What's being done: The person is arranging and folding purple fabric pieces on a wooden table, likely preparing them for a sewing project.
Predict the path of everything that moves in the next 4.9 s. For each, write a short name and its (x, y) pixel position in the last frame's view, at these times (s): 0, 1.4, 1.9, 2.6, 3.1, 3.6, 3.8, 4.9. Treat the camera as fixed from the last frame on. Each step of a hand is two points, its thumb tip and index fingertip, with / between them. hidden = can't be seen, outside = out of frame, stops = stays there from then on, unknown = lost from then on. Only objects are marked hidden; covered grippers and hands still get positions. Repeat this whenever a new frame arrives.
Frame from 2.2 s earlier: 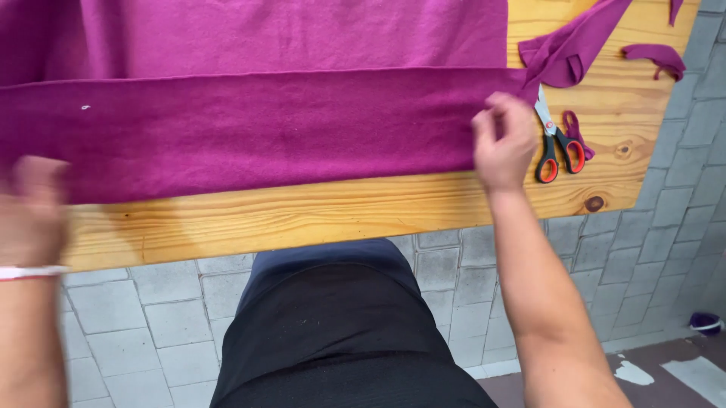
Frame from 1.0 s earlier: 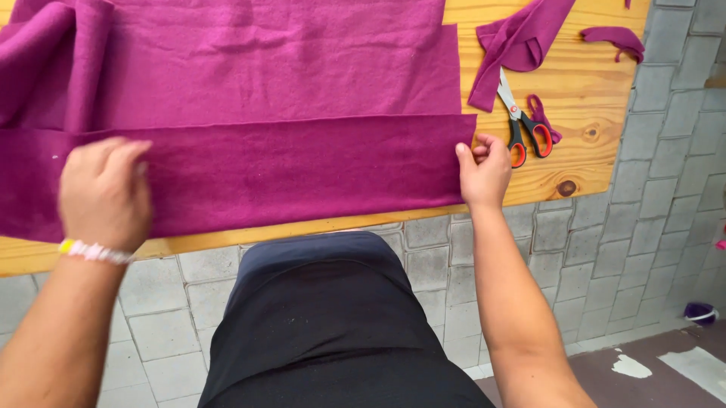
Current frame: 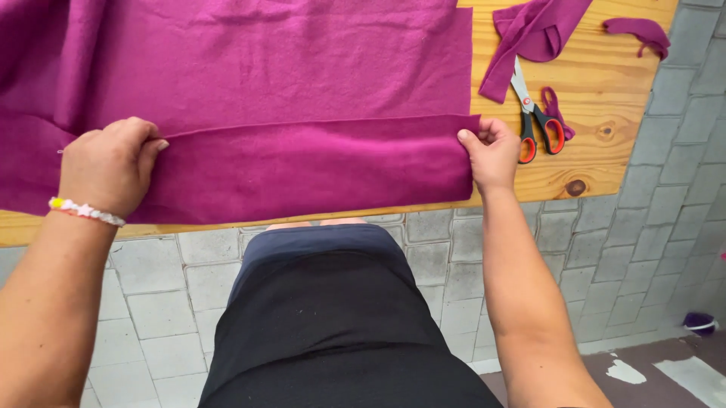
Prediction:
large purple fabric sheet: (244, 108) (248, 102) (229, 98) (229, 95) (234, 98) (232, 95) (214, 100) (214, 100)
left hand: (161, 140)/(150, 141) (167, 117)/(155, 121) (124, 132)/(114, 133) (125, 115)/(106, 119) (97, 131)/(87, 130) (102, 123)/(83, 102) (278, 168)/(264, 117) (204, 163)/(160, 118)
right hand: (461, 131)/(469, 128) (454, 124)/(461, 116) (436, 107)/(440, 104) (439, 107)/(455, 90) (461, 117)/(457, 109) (471, 123)/(473, 95) (330, 168)/(356, 107) (383, 163)/(416, 104)

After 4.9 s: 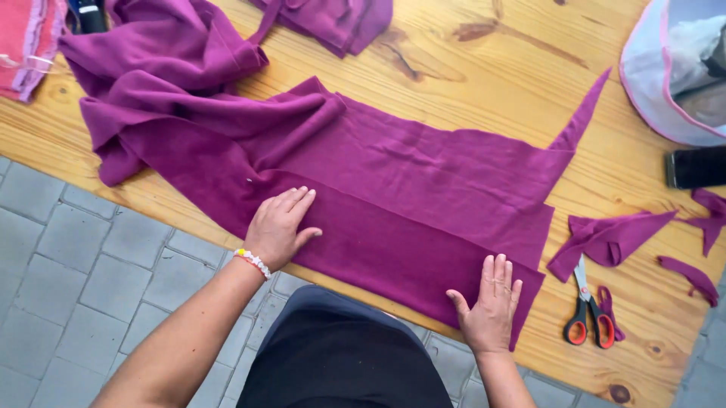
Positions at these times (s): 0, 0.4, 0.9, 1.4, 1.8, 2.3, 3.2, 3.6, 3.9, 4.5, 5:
large purple fabric sheet: (335, 187) (335, 187) (335, 187) (335, 187) (335, 187) (335, 187) (335, 187) (335, 187) (353, 190) (350, 193) (351, 198)
folded purple fabric strip: hidden outside outside (409, 30) (425, 136) (418, 264) (448, 155) hidden hidden hidden hidden
left hand: (320, 232)/(313, 193) outside outside (441, 129)/(439, 118) (375, 58)/(414, 70) (327, 235)/(321, 225) (343, 118)/(333, 127) (272, 171)/(279, 162) (246, 196)/(251, 164) (248, 198)/(268, 159) (240, 178)/(235, 172)
right hand: (448, 292)/(490, 259) (411, 215)/(448, 188) (410, 215)/(444, 192) (468, 125)/(463, 106) (469, 201)/(487, 173) (520, 283)/(524, 281) (550, 181)/(566, 179) (540, 284)/(560, 281) (514, 304)/(528, 314) (515, 305)/(539, 303) (529, 312)/(545, 310)

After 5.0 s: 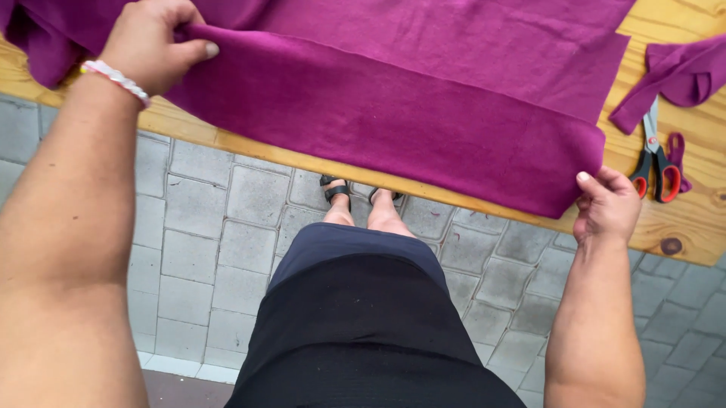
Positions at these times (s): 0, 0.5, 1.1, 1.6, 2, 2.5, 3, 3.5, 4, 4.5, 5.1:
large purple fabric sheet: (357, 68) (365, 77) (350, 90) (350, 90) (349, 89) (352, 87) (359, 86) (375, 82) stops
left hand: (211, 50)/(202, 43) (190, 31)/(190, 34) (199, 99)/(190, 93) (196, 99)/(184, 83) (188, 97)/(175, 90) (275, 64)/(277, 28) (296, 33)/outside (269, 66)/(247, 8) (275, 38)/outside (255, 70)/(244, 41) (211, 88)/(202, 79)
right hand: (578, 175)/(598, 170) (590, 169)/(604, 171) (549, 219)/(555, 211) (565, 204)/(576, 205) (561, 206)/(569, 206) (510, 143)/(556, 110) (529, 99)/(589, 58) (559, 126)/(585, 98) (590, 96)/(605, 92) (559, 162)/(577, 146) (579, 176)/(590, 171)

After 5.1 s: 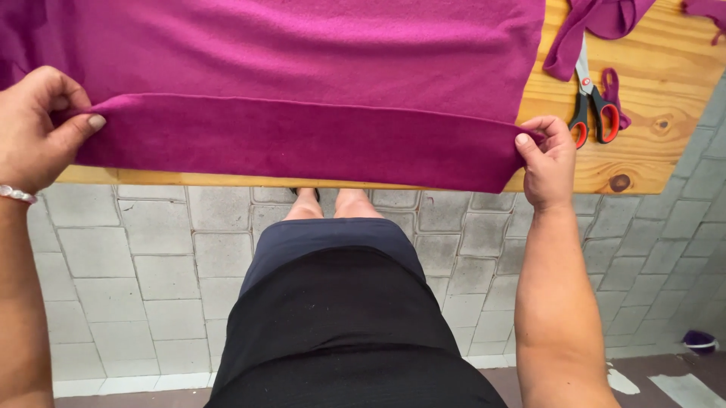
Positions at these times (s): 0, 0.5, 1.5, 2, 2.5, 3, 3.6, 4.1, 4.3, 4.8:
large purple fabric sheet: (278, 79) (268, 79) (244, 68) (244, 68) (234, 60) (248, 62) (252, 62) (244, 61) (239, 62) (258, 62)
left hand: (100, 119)/(84, 112) (132, 116)/(117, 95) (346, 175)/(331, 93) (85, 95)/(71, 50) (36, 60)/(34, 64) (83, 81)/(46, 60) (232, 220)/(236, 144) (232, 215)/(238, 145) (233, 214)/(237, 143) (218, 180)/(199, 101)
right hand: (518, 135)/(527, 127) (497, 145)/(524, 125) (349, 157)/(385, 85) (342, 162)/(374, 93) (342, 160)/(374, 93) (346, 150)/(373, 95) (250, 97)/(254, 88) (244, 98)/(246, 91) (228, 104)/(230, 80) (315, 203)/(318, 118)

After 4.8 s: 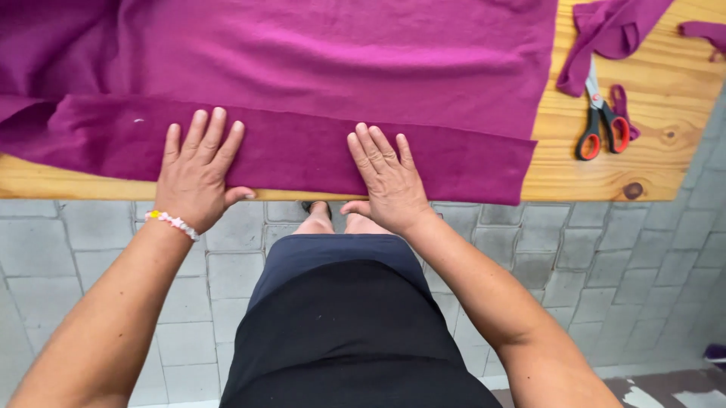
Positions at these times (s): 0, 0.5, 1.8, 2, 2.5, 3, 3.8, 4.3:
left hand: (257, 198)/(242, 126) (228, 127)/(209, 90) (394, 209)/(400, 137) (386, 215)/(397, 142) (339, 203)/(319, 126) (273, 170)/(199, 117) outside unknown
right hand: (344, 218)/(349, 139) (523, 163)/(545, 149) (408, 197)/(441, 133) (425, 209)/(460, 143) (453, 226)/(484, 158) (467, 219)/(498, 153) outside outside

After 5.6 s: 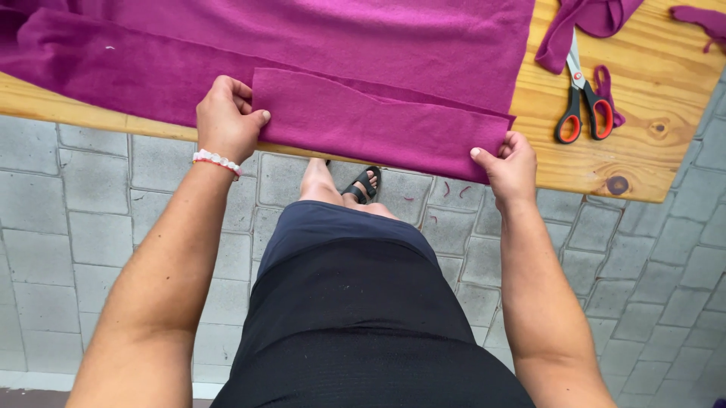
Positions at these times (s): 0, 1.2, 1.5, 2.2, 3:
left hand: (264, 115)/(249, 97) (269, 113)/(257, 105) (264, 108)/(250, 103) (264, 102)/(255, 99) outside
right hand: (472, 148)/(489, 135) (473, 149)/(493, 134) (480, 147)/(500, 137) (490, 145)/(500, 139) outside

